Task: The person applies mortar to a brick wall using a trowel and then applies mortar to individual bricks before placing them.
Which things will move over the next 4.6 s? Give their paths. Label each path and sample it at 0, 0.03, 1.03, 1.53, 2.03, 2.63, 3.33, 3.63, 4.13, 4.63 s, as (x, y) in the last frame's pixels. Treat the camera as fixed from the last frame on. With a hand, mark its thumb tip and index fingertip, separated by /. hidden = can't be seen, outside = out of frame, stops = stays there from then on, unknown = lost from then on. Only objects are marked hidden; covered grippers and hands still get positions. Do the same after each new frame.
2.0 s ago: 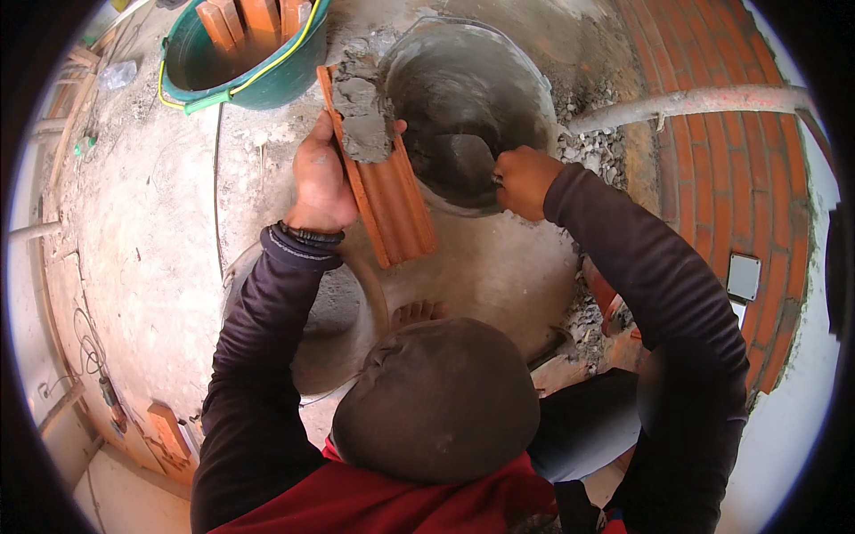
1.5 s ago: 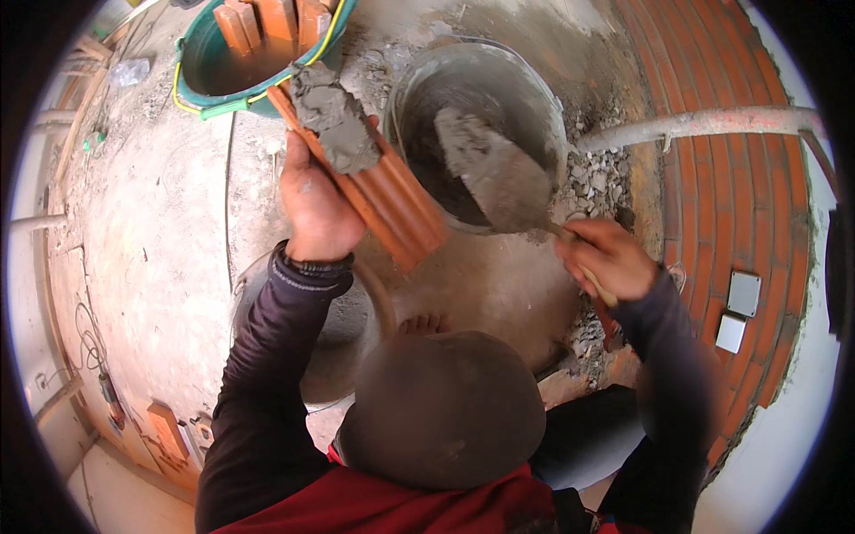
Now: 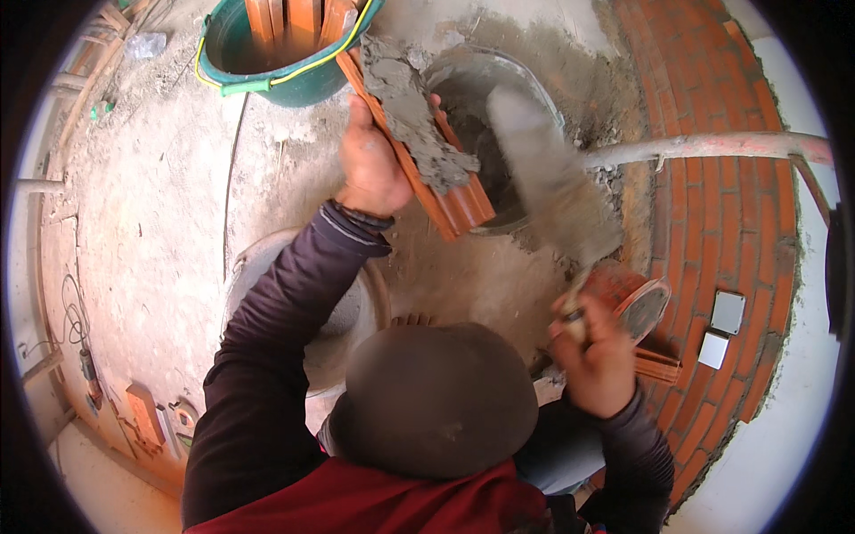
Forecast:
terracotta brick tile with mortar: (418, 140) (410, 140) (391, 169) (379, 151) (440, 123) (456, 134) (470, 136) (481, 154) (507, 180) (537, 194)
steel trowel with wooden handle: (568, 207) (585, 192) (491, 178) (525, 170) (567, 248) (588, 258) (566, 292) (644, 264) (605, 247) (611, 246)
left hand: (351, 94)/(407, 80) (343, 96)/(399, 82) (339, 112)/(390, 101) (312, 107)/(364, 85) (360, 74)/(425, 54) (389, 87)/(453, 73) (409, 77)/(478, 77) (446, 84)/(507, 99) (497, 90)/(553, 115) (530, 100)/(576, 128)
right hand: (559, 320)/(568, 299) (570, 304)/(576, 286) (524, 204)/(528, 204) (566, 246)/(566, 249) (546, 328)/(565, 305) (564, 342)/(582, 325) (601, 366)/(607, 367) (660, 339)/(665, 340) (638, 295)/(653, 298) (667, 294)/(684, 308)

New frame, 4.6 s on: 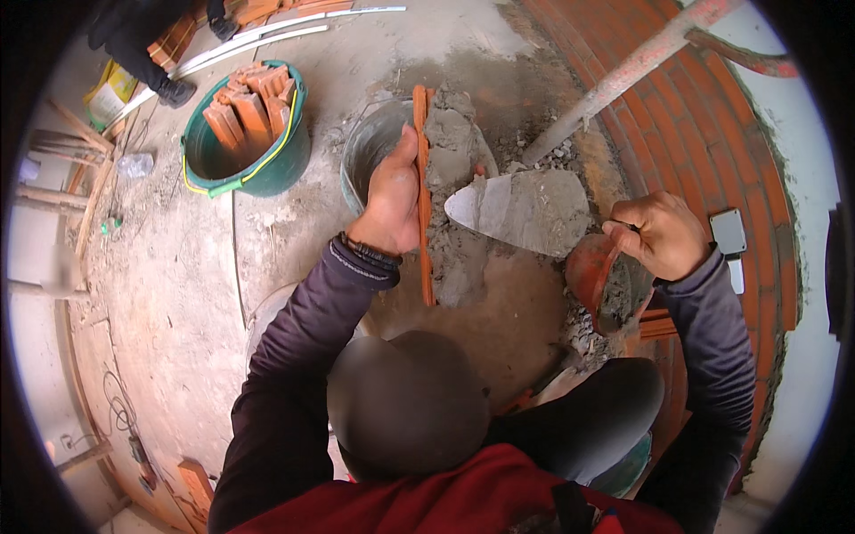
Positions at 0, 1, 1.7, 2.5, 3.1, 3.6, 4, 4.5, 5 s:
terracotta brick tile with mortar: (452, 196) (624, 267) (603, 263) (323, 291) (358, 289) (471, 266) (521, 273) (534, 253) (524, 252)
steel trowel with wooden handle: (537, 212) (714, 250) (692, 270) (425, 176) (427, 194) (532, 190) (567, 214) (601, 216) (624, 237)
left hand: (413, 128)/(463, 131) (656, 217)/(658, 238) (621, 203)/(633, 225) (271, 246)/(321, 227) (315, 238)/(356, 222) (438, 197)/(492, 206) (504, 196)/(549, 207) (506, 170)/(559, 187) (508, 178)/(547, 180)
right hand: (608, 231)/(639, 238) (714, 313)/(715, 320) (678, 308)/(685, 305) (445, 191)/(442, 189) (481, 209)/(495, 214) (551, 264)/(559, 238) (574, 280)/(589, 263) (614, 297)/(623, 276) (655, 305)/(663, 283)

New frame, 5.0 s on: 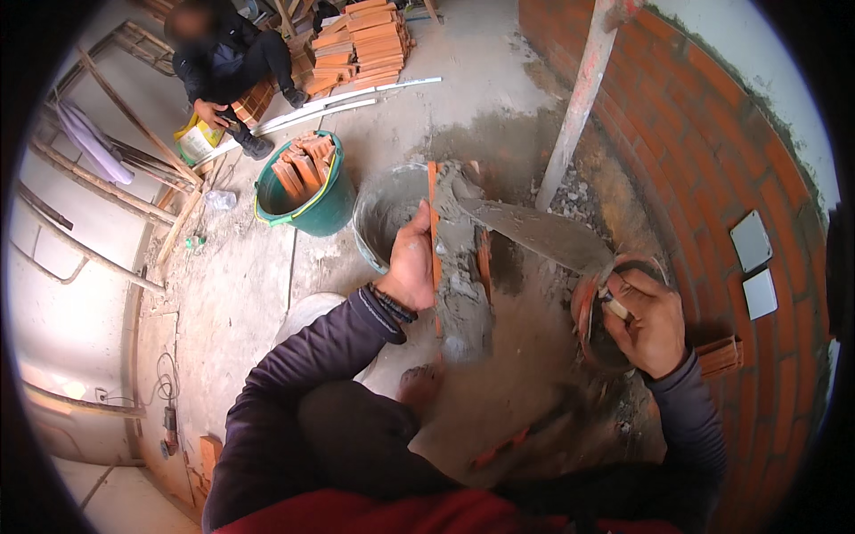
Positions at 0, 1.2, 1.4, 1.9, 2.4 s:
terracotta brick tile with mortar: (460, 260) (470, 270) (470, 266) (486, 248) (658, 263)
steel trowel with wooden handle: (554, 239) (532, 272) (534, 286) (664, 301) (666, 341)
left hand: (435, 201)/(475, 200) (450, 206)/(485, 204) (427, 205)/(471, 198) (470, 193)/(515, 189) (673, 193)/(702, 210)
right hand: (610, 311)/(612, 283) (571, 324)/(577, 321) (573, 327)/(579, 328) (692, 362)/(694, 348) (647, 352)/(649, 347)

